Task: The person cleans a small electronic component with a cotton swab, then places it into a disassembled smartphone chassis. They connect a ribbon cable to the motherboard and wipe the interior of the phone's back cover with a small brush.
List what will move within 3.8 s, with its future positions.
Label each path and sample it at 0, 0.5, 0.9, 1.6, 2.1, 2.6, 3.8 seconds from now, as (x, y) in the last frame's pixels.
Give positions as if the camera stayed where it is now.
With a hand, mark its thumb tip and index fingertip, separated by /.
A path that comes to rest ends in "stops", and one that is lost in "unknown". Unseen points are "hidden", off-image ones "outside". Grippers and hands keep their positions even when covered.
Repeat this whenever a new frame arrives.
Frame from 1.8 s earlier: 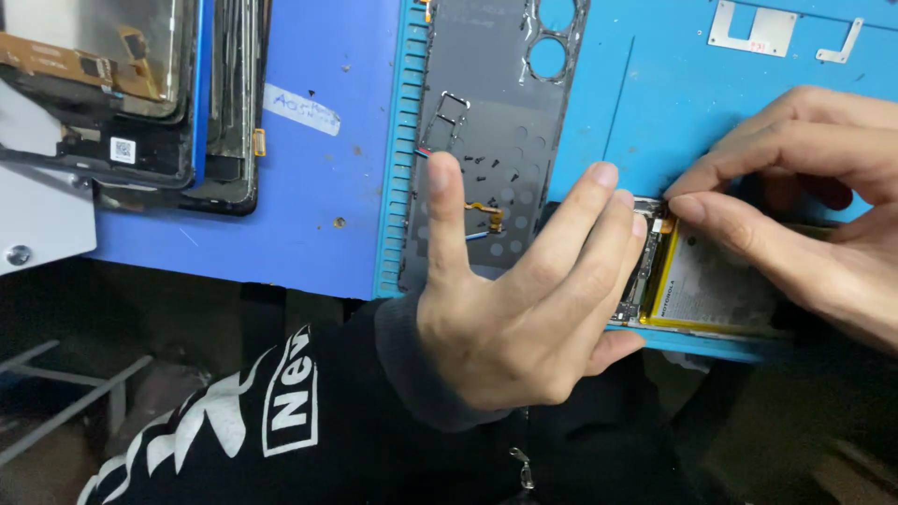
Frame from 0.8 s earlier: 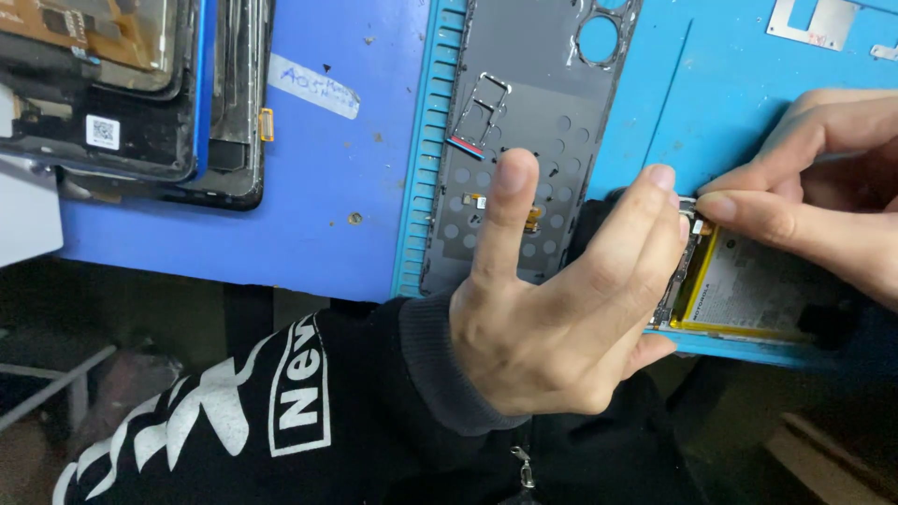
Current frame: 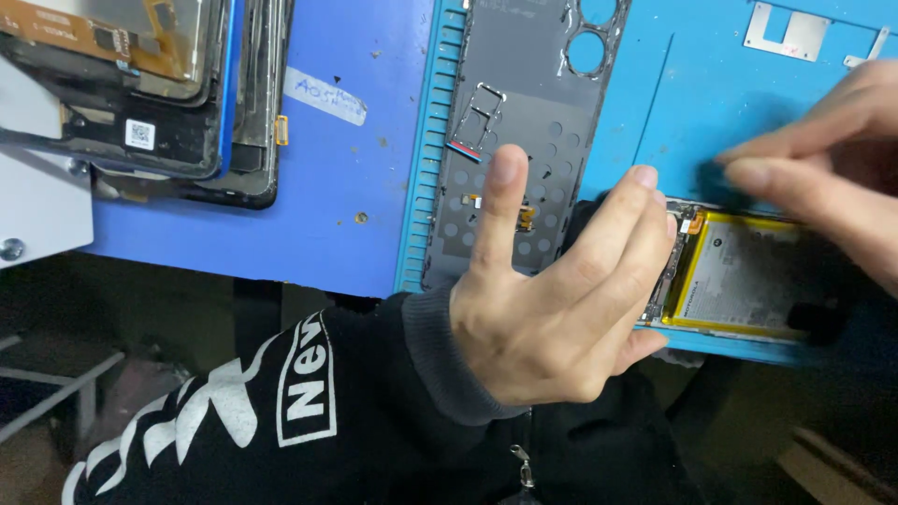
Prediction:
left hand: (611, 327)/(633, 227) (671, 321)/(668, 213) (682, 325)/(680, 216) (715, 320)/(704, 197) (711, 320)/(683, 189) (681, 295)/(715, 161) (652, 283)/(656, 202)
right hand: (736, 193)/(737, 178) (721, 355)/(729, 324) (714, 357)/(716, 317) (710, 357)/(714, 312) (717, 337)/(730, 305) (817, 210)/(841, 124) (746, 150)/(749, 129)

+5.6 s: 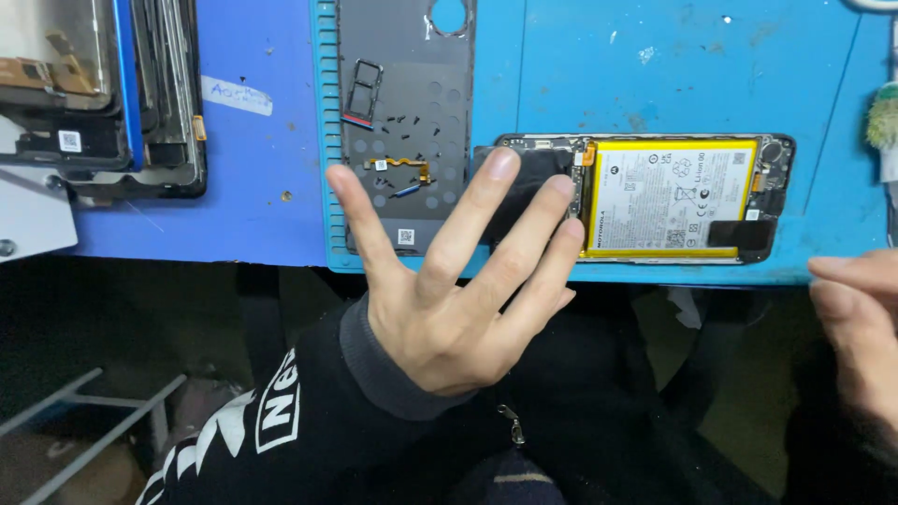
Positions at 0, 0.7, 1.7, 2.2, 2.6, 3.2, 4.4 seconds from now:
black graphite film sheet: (522, 189) (522, 189) (522, 189) (522, 189) (522, 189) (522, 189) (547, 188)
left hand: (551, 283)/(558, 233) (553, 313)/(563, 226) (545, 360)/(556, 359) (531, 358)/(560, 348) (533, 339)/(526, 292) (528, 349)/(519, 282) (562, 360)/(527, 263)
right hand: (831, 303)/(820, 293) (787, 295)/(800, 274) (759, 241)/(766, 180) (772, 253)/(796, 182) (734, 255)/(753, 200) (734, 255)/(742, 215) (660, 236)/(667, 217)

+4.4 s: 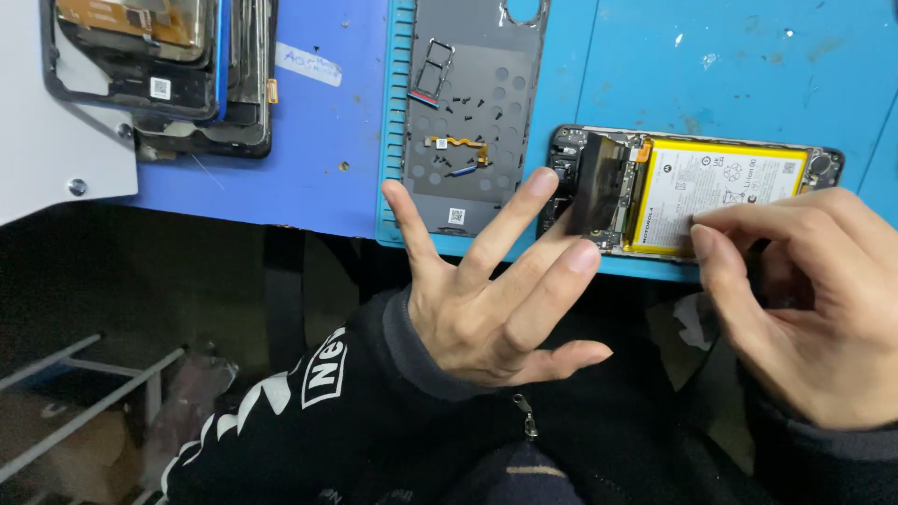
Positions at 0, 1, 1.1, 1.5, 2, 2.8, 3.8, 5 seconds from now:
black graphite film sheet: (600, 185) (624, 197) (624, 197) (649, 202) (696, 211) (683, 211) (682, 214) (686, 202)
left hand: (603, 353)/(582, 253) (594, 331)/(590, 310) (571, 314)/(562, 296) (558, 285)/(568, 277) (580, 328)/(572, 225) (614, 360)/(583, 237) (617, 322)/(600, 210) (596, 323)/(614, 202)
right hand: (707, 243)/(717, 224) (707, 223)/(708, 203) (702, 223)/(706, 214) (614, 233)/(658, 230) (708, 215)/(743, 249) (703, 216)/(725, 240) (699, 222)/(717, 239) (655, 282)/(653, 215)

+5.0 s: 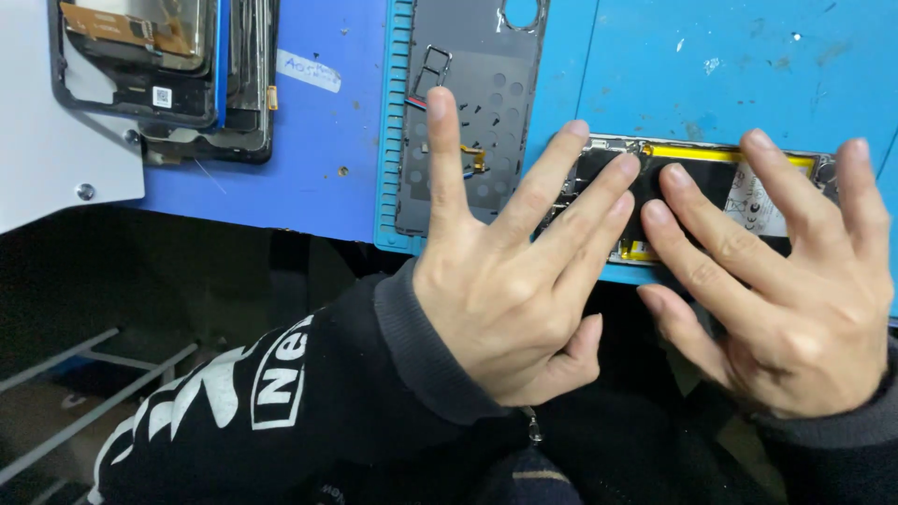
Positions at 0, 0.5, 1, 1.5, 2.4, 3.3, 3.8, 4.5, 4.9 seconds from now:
open smartphone chassis with yellow-edged battery: (688, 203) (688, 203) (688, 203) (688, 203) (688, 203) (671, 170) (681, 172) (693, 94) (673, 67)
black graphite film sheet: (688, 201) (688, 206) (676, 208) (685, 192) (635, 62) stops
left hand: (592, 322)/(611, 200) (574, 319)/(590, 213) (584, 328)/(579, 227) (573, 326)/(591, 211) (456, 385)/(491, 369) (461, 364)/(492, 353) (493, 372)/(522, 353) (500, 367)/(533, 350) (497, 365)/(530, 346)
right hand: (656, 282)/(655, 214) (650, 285)/(655, 209) (685, 284)/(696, 214) (687, 292)/(715, 206) (672, 249)/(676, 122) (683, 233)/(705, 107) (683, 237)/(708, 119) (708, 171)/(741, 25) (696, 151)/outside

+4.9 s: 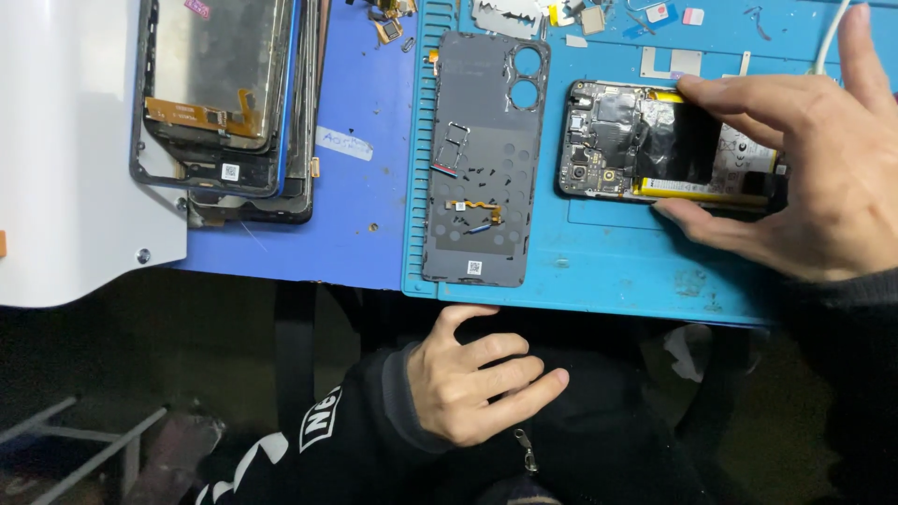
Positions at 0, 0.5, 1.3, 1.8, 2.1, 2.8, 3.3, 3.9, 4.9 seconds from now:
open smartphone chassis with yellow-edged battery: (681, 144) (669, 115) stops
blue-edged phone midframe with camera lenses: (215, 59) (215, 59) (215, 59) (215, 59) (215, 59) outside outside outside (838, 190)
left hand: (526, 393)/(557, 373) (523, 412)/(547, 382) (436, 377)/(463, 354) (337, 349)/(337, 319) (81, 249)/(50, 196) (30, 166)/(40, 124) outside/(2, 110) (38, 212)/(59, 143) (651, 405)/(690, 379)

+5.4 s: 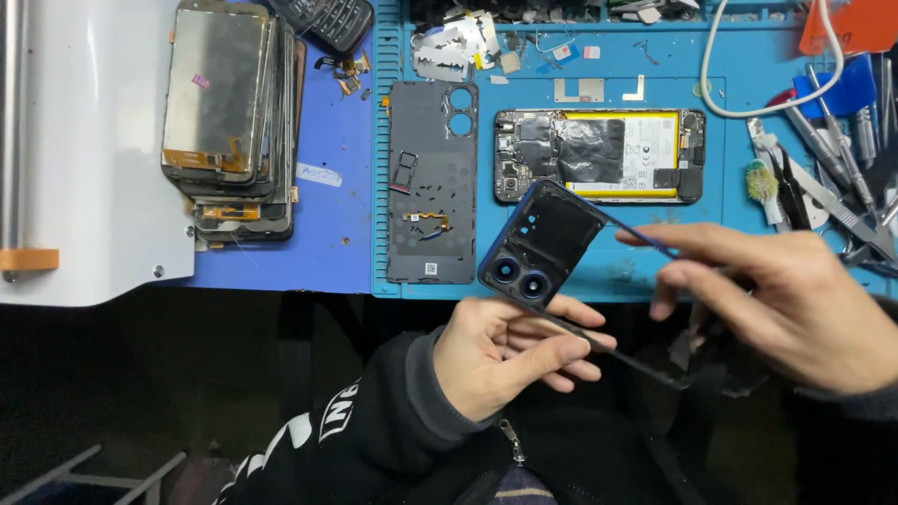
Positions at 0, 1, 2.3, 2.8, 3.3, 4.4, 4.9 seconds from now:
blue-edged phone midframe with camera lenses: (603, 281) (620, 256) (612, 231) stops
small cleaning brush: (763, 188) (763, 188) (763, 188) (763, 188) (791, 188) (362, 252) (353, 258)
left hand: (572, 344)/(592, 324) (552, 316)/(566, 305) (572, 345)/(584, 346) (574, 347)/(593, 341) (551, 348)/(571, 345) (312, 296)/(305, 276) (301, 302)/(291, 280)
right hand: (674, 281)/(629, 235) (681, 238)/(690, 201) outside (892, 182)/outside (775, 198)/(797, 164) unknown

